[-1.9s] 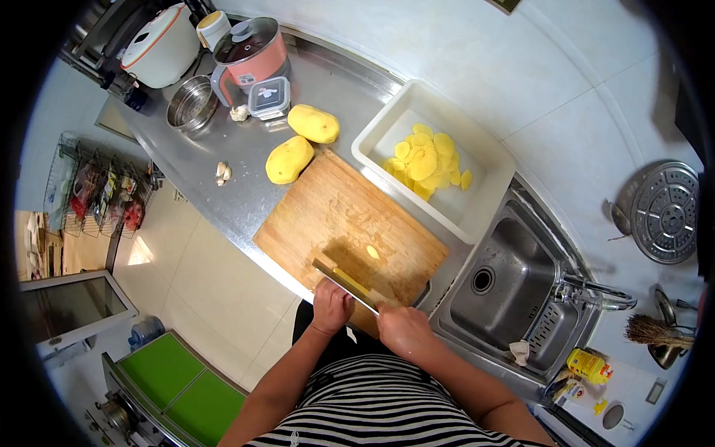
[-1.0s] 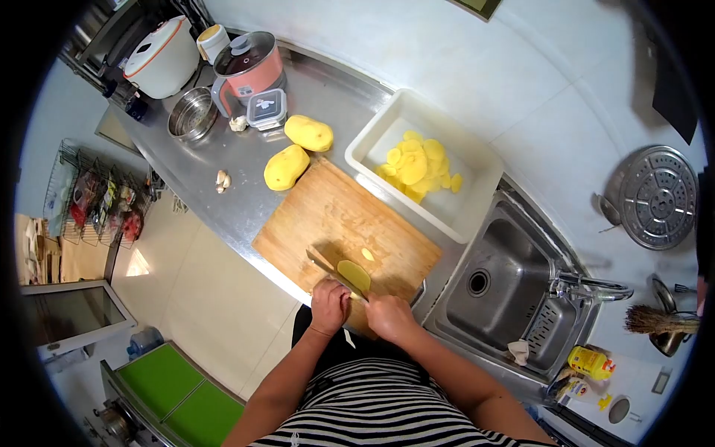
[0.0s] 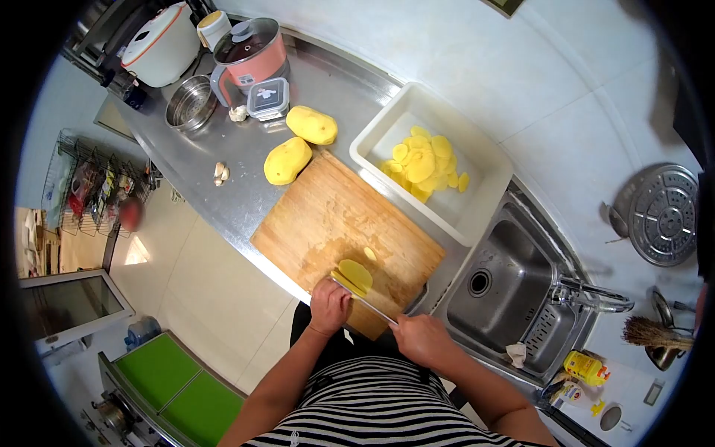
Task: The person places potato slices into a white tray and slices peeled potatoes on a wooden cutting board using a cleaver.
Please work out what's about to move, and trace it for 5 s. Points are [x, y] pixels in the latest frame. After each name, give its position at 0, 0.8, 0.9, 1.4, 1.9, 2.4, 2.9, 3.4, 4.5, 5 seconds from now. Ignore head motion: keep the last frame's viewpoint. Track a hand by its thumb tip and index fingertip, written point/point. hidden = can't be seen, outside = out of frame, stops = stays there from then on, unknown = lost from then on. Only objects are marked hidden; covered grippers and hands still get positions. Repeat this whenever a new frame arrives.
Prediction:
steel cleaver: [366, 302] [349, 292] [346, 290] [335, 277] [346, 283] [358, 296] [348, 289] [336, 279] [357, 294] [343, 283]
right hand: [392, 327]/[402, 330] [379, 320]/[388, 325] [378, 319]/[384, 323] [369, 311]/[370, 307] [373, 313]/[378, 307] [386, 324]/[393, 322] [374, 318]/[383, 316] [367, 317]/[366, 309] [385, 328]/[390, 323] [370, 320]/[372, 313]

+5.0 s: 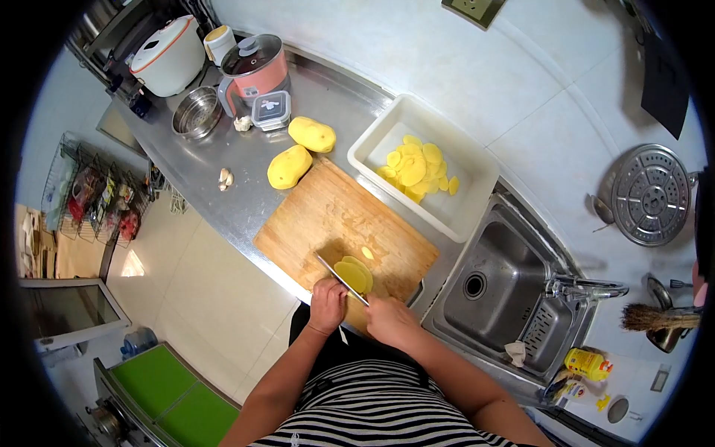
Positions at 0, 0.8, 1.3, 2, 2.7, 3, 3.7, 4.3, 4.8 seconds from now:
steel cleaver: [343, 279] [335, 281] [354, 291] [347, 291] [334, 278] [331, 275] [350, 263] [405, 265] [368, 286]
left hand: [345, 291]/[344, 287] [339, 293]/[338, 287] [343, 293]/[340, 288] [342, 293]/[341, 288] [342, 293]/[341, 287] [341, 291]/[340, 285] [345, 290]/[345, 282] [359, 293]/[334, 268] [360, 290]/[331, 261]
right hand: [370, 315]/[371, 308] [355, 310]/[359, 305] [378, 322]/[385, 320] [374, 320]/[380, 319] [369, 310]/[370, 308] [366, 309]/[366, 306] [370, 297]/[378, 298] [412, 292]/[416, 301] [375, 313]/[382, 319]

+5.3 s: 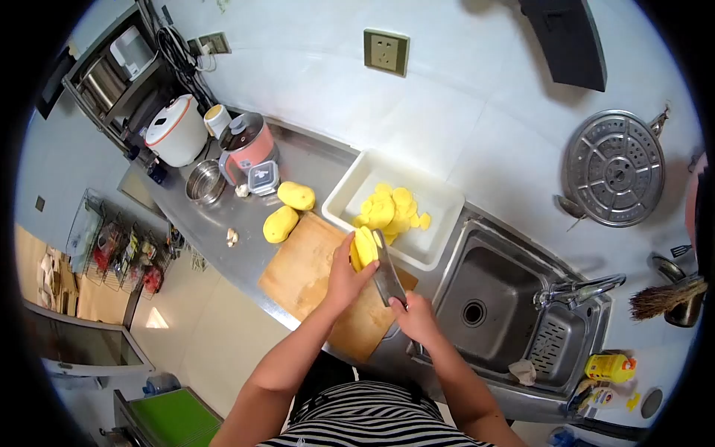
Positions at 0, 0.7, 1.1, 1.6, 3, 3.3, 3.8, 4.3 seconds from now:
steel cleaver: [387, 272] [422, 232] [422, 242] [433, 249] [361, 300] [363, 306] [361, 311] [361, 313]
stack of potato slices: [364, 248] [379, 210] stops
large peeled potato: [280, 223] [280, 223] [280, 223] [280, 223] [324, 306] stops
left hand: [376, 265]/[352, 235] [378, 202]/[372, 188] [428, 249]/[424, 214] [327, 229]/[327, 214] [324, 322]/[320, 287] [320, 324]/[318, 295] [320, 325]/[299, 295] [323, 326]/[301, 299]
right hand: [390, 301]/[400, 306] [430, 267]/[433, 270] [426, 281]/[427, 285] [437, 289]/[436, 295] [374, 328]/[385, 334] [377, 334]/[388, 340] [376, 341]/[386, 343] [376, 342]/[384, 342]

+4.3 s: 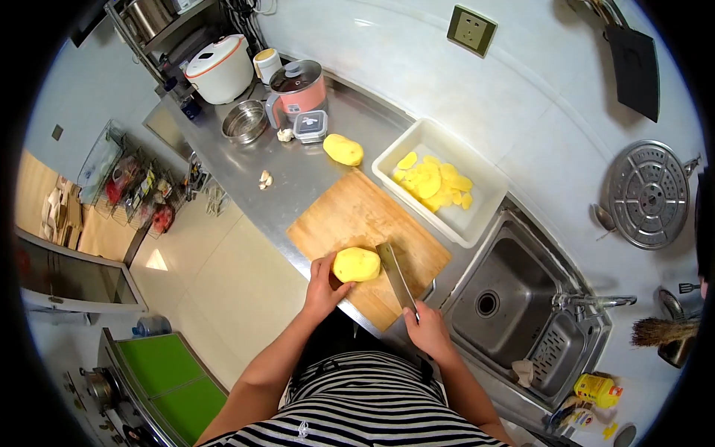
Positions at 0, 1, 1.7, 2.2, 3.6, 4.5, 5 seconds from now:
steel cleaver: [397, 278] [399, 277] [395, 275] [392, 273] [372, 268] [365, 252] [376, 251]
left hand: [351, 286]/[335, 254] [353, 290]/[333, 263] [362, 289]/[346, 253] [360, 277]/[336, 250] [368, 280]/[366, 267] stops
right hand: [407, 310]/[413, 312] [409, 310]/[415, 312] [405, 307]/[413, 310] [402, 305]/[409, 306] [398, 306]/[400, 293] [387, 284]/[390, 287] [392, 282]/[397, 288]

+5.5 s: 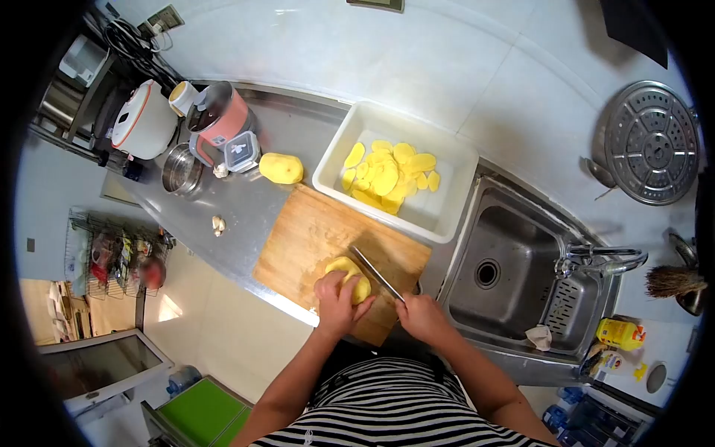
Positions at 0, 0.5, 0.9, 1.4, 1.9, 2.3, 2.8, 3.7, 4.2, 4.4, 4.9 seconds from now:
steel cleaver: [377, 273] [376, 287] [387, 285] [388, 286] [386, 292] [364, 292] [366, 300] [340, 274] [358, 295] [355, 293] [336, 277]
large peeled potato: [346, 279] [344, 289] [352, 287] [352, 289] [350, 293] stops
left hand: [372, 299]/[361, 278] [354, 312]/[347, 288] [370, 311]/[365, 286] [365, 317]/[357, 295] [358, 314]/[355, 298] [357, 307]/[356, 295] stops
right hand: [397, 303]/[406, 307] [397, 318]/[404, 320] [403, 315]/[410, 318] [407, 316]/[412, 317] [408, 317]/[412, 315] [401, 320]/[400, 306] [405, 329]/[404, 315] [378, 298]/[379, 297] [402, 321]/[404, 317] [399, 318]/[401, 317] [377, 303]/[379, 305]

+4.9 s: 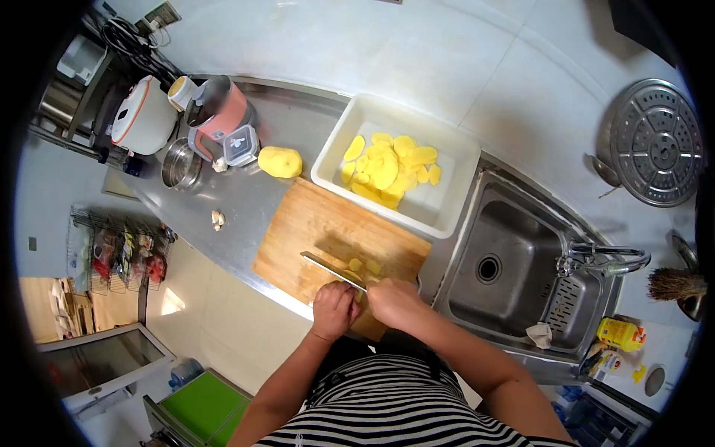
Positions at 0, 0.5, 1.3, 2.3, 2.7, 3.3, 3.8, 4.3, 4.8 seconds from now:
steel cleaver: [334, 272] [334, 267] [357, 289] [354, 286] [352, 287] [352, 269] [355, 292] [339, 277] [345, 274]
right hand: [376, 299]/[378, 301] [373, 295]/[374, 292] [397, 315]/[402, 315] [389, 308]/[396, 310] [399, 314]/[400, 314] [389, 294]/[390, 294] [397, 316]/[402, 316] [383, 303]/[384, 303] [386, 297]/[386, 295]

